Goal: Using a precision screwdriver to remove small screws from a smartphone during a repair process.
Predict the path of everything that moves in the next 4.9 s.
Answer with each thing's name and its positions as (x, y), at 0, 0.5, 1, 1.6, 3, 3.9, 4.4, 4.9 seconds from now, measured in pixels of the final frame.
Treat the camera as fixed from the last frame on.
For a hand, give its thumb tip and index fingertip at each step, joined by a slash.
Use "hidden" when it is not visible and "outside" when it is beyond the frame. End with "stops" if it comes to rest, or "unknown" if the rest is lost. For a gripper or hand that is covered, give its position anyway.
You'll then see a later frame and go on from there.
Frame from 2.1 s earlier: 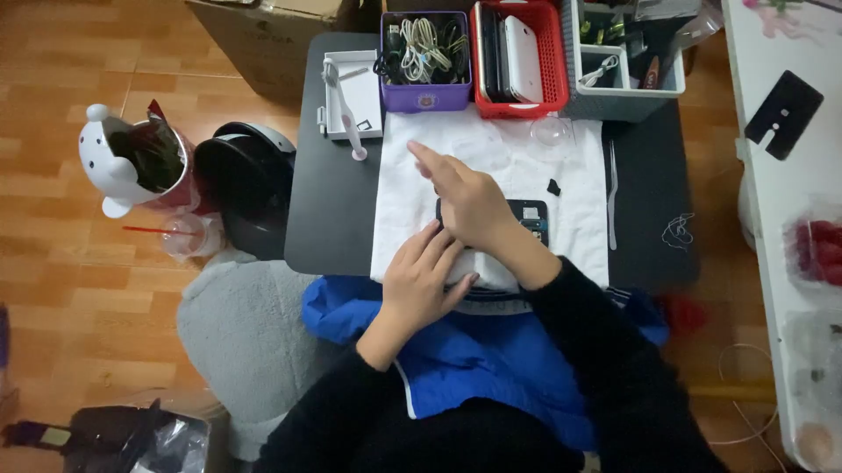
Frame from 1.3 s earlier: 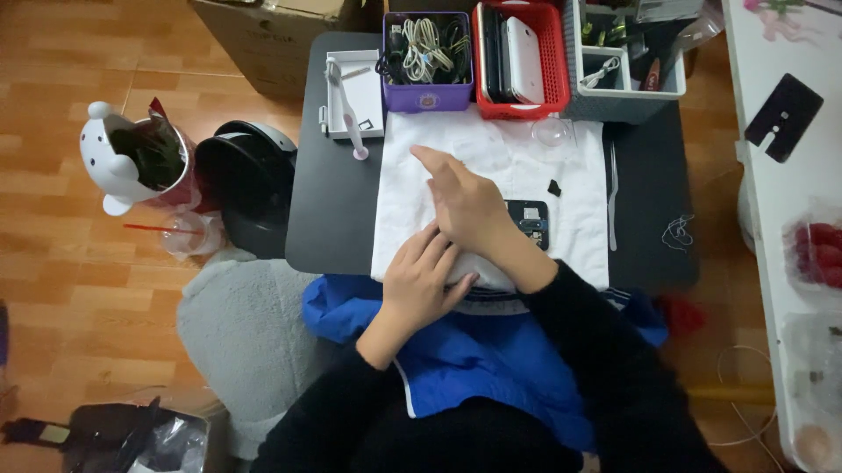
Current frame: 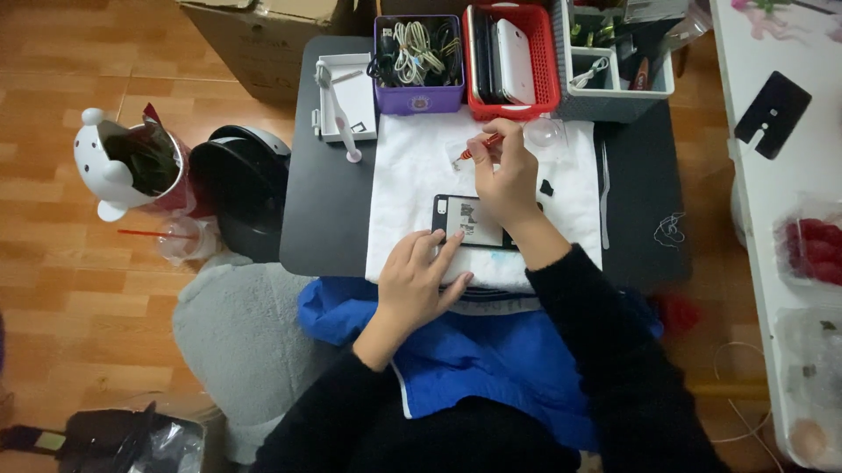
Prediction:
red precision screwdriver: (483, 146) (492, 144) (473, 164) (483, 167) (479, 169) (452, 209) stops
left hand: (467, 276)/(461, 236) (467, 274)/(460, 235) (432, 205)/(433, 203) (424, 186)/(435, 189) (409, 180)/(441, 188) (414, 265)/(415, 256) stops
right hand: (473, 141)/(487, 128) (489, 133)/(509, 120) (464, 156)/(483, 128) (482, 163)/(508, 144) (476, 168)/(501, 151) (442, 214)/(448, 178) (440, 210)/(444, 178) (438, 210)/(440, 181)

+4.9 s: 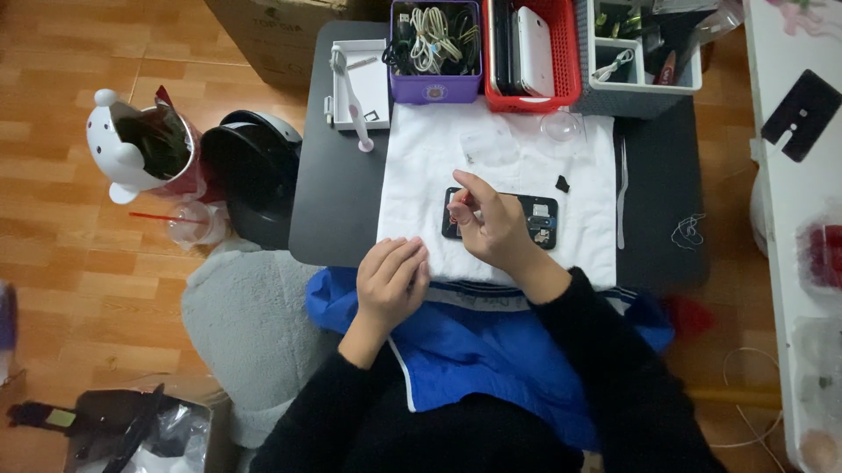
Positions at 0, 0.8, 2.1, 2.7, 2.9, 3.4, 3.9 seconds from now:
right hand: (452, 204)/(455, 174) (452, 201)/(428, 175) (440, 207)/(429, 178) (438, 206)/(429, 182) (437, 212)/(425, 183) (435, 218)/(433, 190) (443, 213)/(462, 183)

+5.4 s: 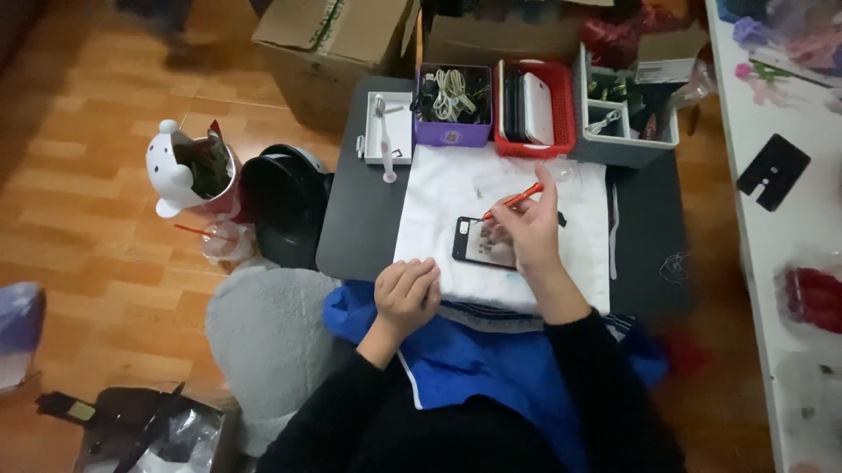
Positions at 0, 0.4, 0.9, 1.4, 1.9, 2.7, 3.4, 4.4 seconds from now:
red precision screwdriver: (512, 201) (519, 189) stops
right hand: (495, 208)/(540, 168) (504, 191)/(554, 153) (510, 188)/(559, 154) stops

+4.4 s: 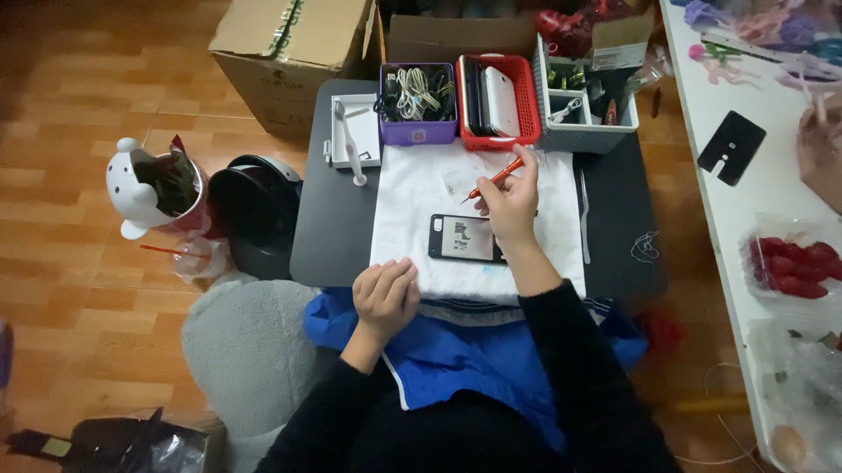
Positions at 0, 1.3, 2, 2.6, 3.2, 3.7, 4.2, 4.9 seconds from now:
red precision screwdriver: (493, 180) (478, 176) (486, 180) (476, 221) stops
left hand: (415, 281)/(415, 271) (415, 281)/(414, 271) (415, 282)/(413, 271) (414, 280)/(414, 272) (413, 280)/(413, 272) (413, 279)/(413, 273) (433, 255)/(425, 241) (436, 244)/(435, 244)
right hand: (483, 180)/(519, 146) (467, 182)/(489, 163) (477, 183)/(506, 160) (466, 228)/(488, 195) (461, 230)/(482, 197) (461, 232)/(478, 199) (461, 232)/(479, 198) (464, 232)/(488, 196)

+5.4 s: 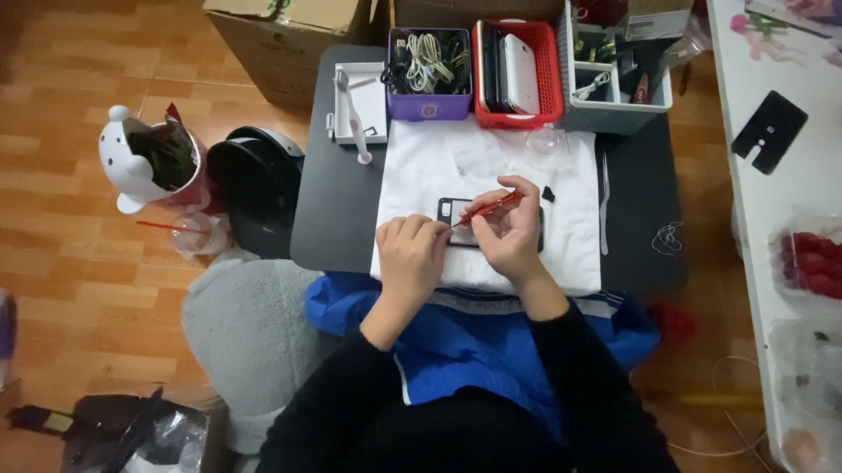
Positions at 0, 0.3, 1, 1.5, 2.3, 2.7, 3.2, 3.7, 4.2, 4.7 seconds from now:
left hand: (445, 231)/(444, 230) (450, 230)/(443, 223) (444, 249)/(445, 243) stops
right hand: (474, 217)/(499, 181) (472, 218)/(499, 180) (468, 208)/(510, 163) (463, 214)/(494, 168) stops

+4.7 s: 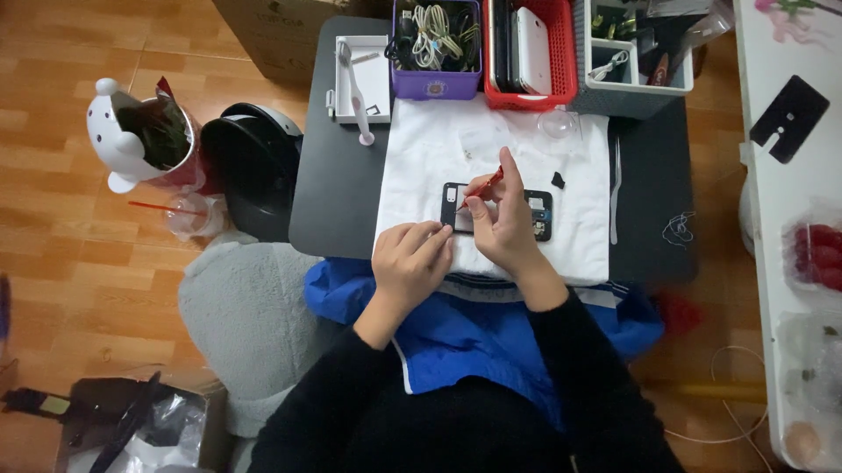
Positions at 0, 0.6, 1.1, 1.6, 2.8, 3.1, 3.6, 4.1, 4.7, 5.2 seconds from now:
right hand: (470, 200)/(503, 152) (470, 200)/(501, 155) (473, 182)/(507, 133) (474, 184)/(505, 130) (471, 184)/(503, 131) (472, 184)/(502, 132) (470, 187)/(501, 135) (467, 189)/(499, 141) stops

